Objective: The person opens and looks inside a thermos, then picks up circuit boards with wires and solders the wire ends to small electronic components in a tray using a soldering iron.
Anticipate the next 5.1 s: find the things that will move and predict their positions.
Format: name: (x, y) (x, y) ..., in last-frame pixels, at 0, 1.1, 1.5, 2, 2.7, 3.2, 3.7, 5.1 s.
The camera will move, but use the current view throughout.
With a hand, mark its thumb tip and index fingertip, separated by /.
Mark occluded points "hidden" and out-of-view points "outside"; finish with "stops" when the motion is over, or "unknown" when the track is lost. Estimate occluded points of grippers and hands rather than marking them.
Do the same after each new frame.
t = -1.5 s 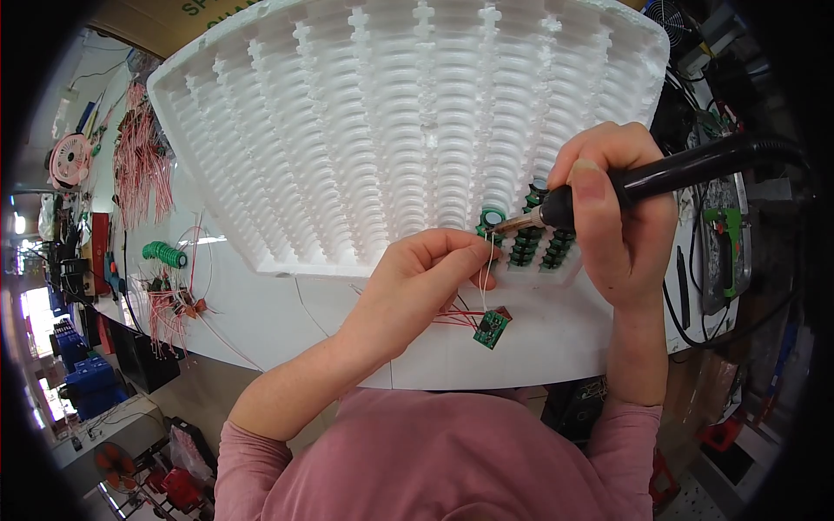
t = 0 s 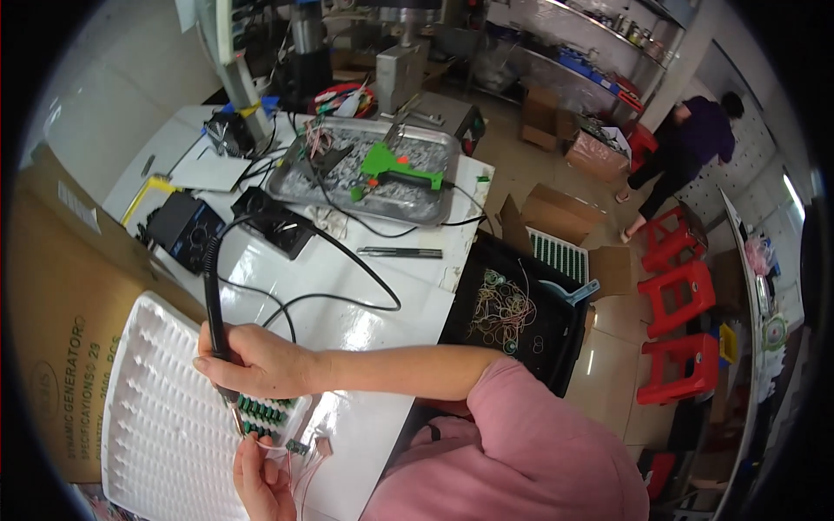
black soldering iron: (222, 362) (250, 382) (274, 345) (279, 331) (309, 389) (325, 435) (323, 445) (328, 434)
small circuit board with red and white wires: (297, 447) outside outside hidden hidden hidden hidden hidden
small round green speaker: (246, 429) outside outside outside hidden hidden hidden hidden
small circuit board with red and white wires: (323, 447) (323, 447) (323, 447) (323, 447) (309, 452) (303, 464) (310, 479) (315, 473)
left hand: (252, 449)/(256, 440) outside outside outside (325, 459)/(312, 451) (302, 466)/(307, 454) (317, 485)/(300, 469) (334, 485)/(325, 481)
right hand: (200, 377)/(214, 375) (230, 355)/(239, 371) (257, 317)/(263, 328) (259, 306)/(271, 318) (293, 363)/(296, 363) (336, 457)/(307, 452) (328, 469)/(317, 456) (326, 461)/(329, 446)

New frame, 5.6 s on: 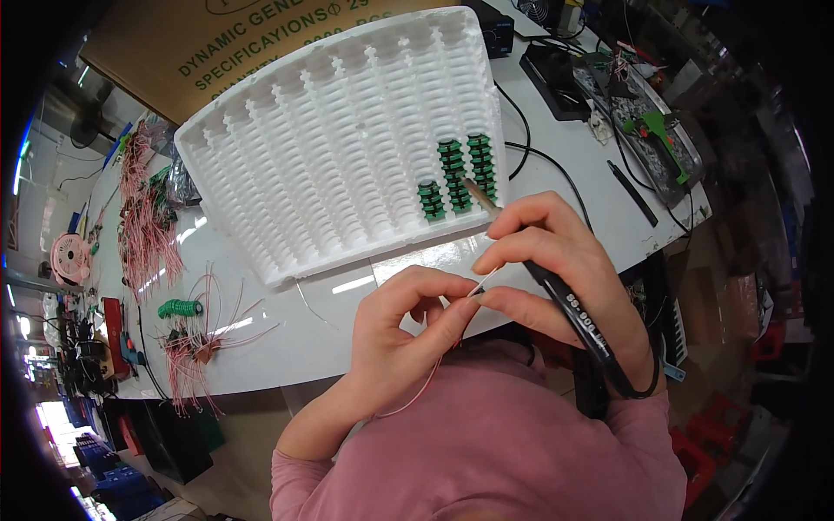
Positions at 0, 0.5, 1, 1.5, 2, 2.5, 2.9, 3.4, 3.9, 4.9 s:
black soldering iron: (537, 267) (531, 273) (501, 267) (507, 130) (473, 136) (473, 125) (472, 132) (473, 121) (471, 216) (442, 142)
small circuit board with red and white wires: (478, 292) (493, 310) (479, 326) (448, 247) hidden hidden hidden (428, 279) (428, 283) (427, 290)
left hand: (470, 307)/(470, 292) (477, 312)/(479, 301) (448, 315)/(458, 312) (424, 247)/(429, 243) (404, 257)/(405, 251) (411, 261)/(411, 247) (407, 266)/(408, 252) (393, 264)/(401, 257) (416, 298)/(415, 290) (369, 251)/(388, 254)
right hand: (498, 294)/(499, 262) (490, 298)/(492, 274) (476, 296)/(471, 271) (527, 139)/(527, 139) (463, 143)/(450, 155) (500, 112)/(480, 129) (503, 115)/(481, 132) (483, 132)/(470, 138) (434, 272)/(431, 230) (439, 183)/(470, 143)

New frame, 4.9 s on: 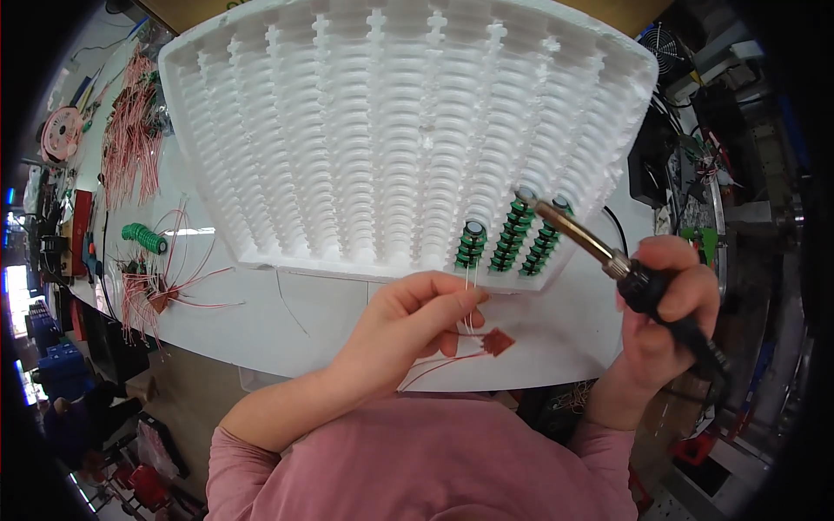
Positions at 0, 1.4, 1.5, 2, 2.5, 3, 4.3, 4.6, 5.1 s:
black soldering iron: (648, 289) (567, 227) stops
small circuit board with red and white wires: (496, 343) (492, 299) stops
left hand: (467, 297)/(480, 300) (464, 252)/(477, 263) stops
right hand: (641, 354)/(660, 296) (568, 231)/(561, 215) (568, 230)/(560, 216) (561, 231)/(560, 216) stops

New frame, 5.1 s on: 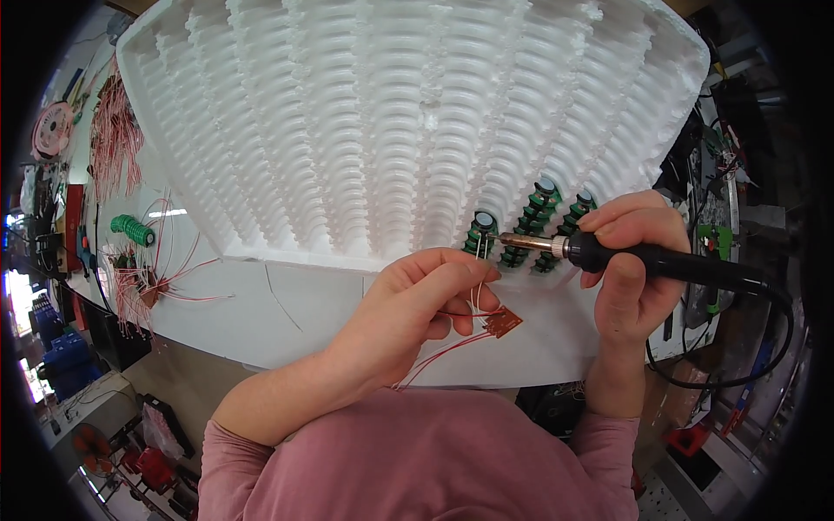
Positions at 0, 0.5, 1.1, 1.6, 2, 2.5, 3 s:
right hand: (603, 263)/(609, 230) (621, 263)/(611, 227) (639, 272)/(615, 225) (638, 268)/(618, 224) (619, 264)/(609, 227) (602, 260)/(606, 230) (640, 271)/(616, 222)

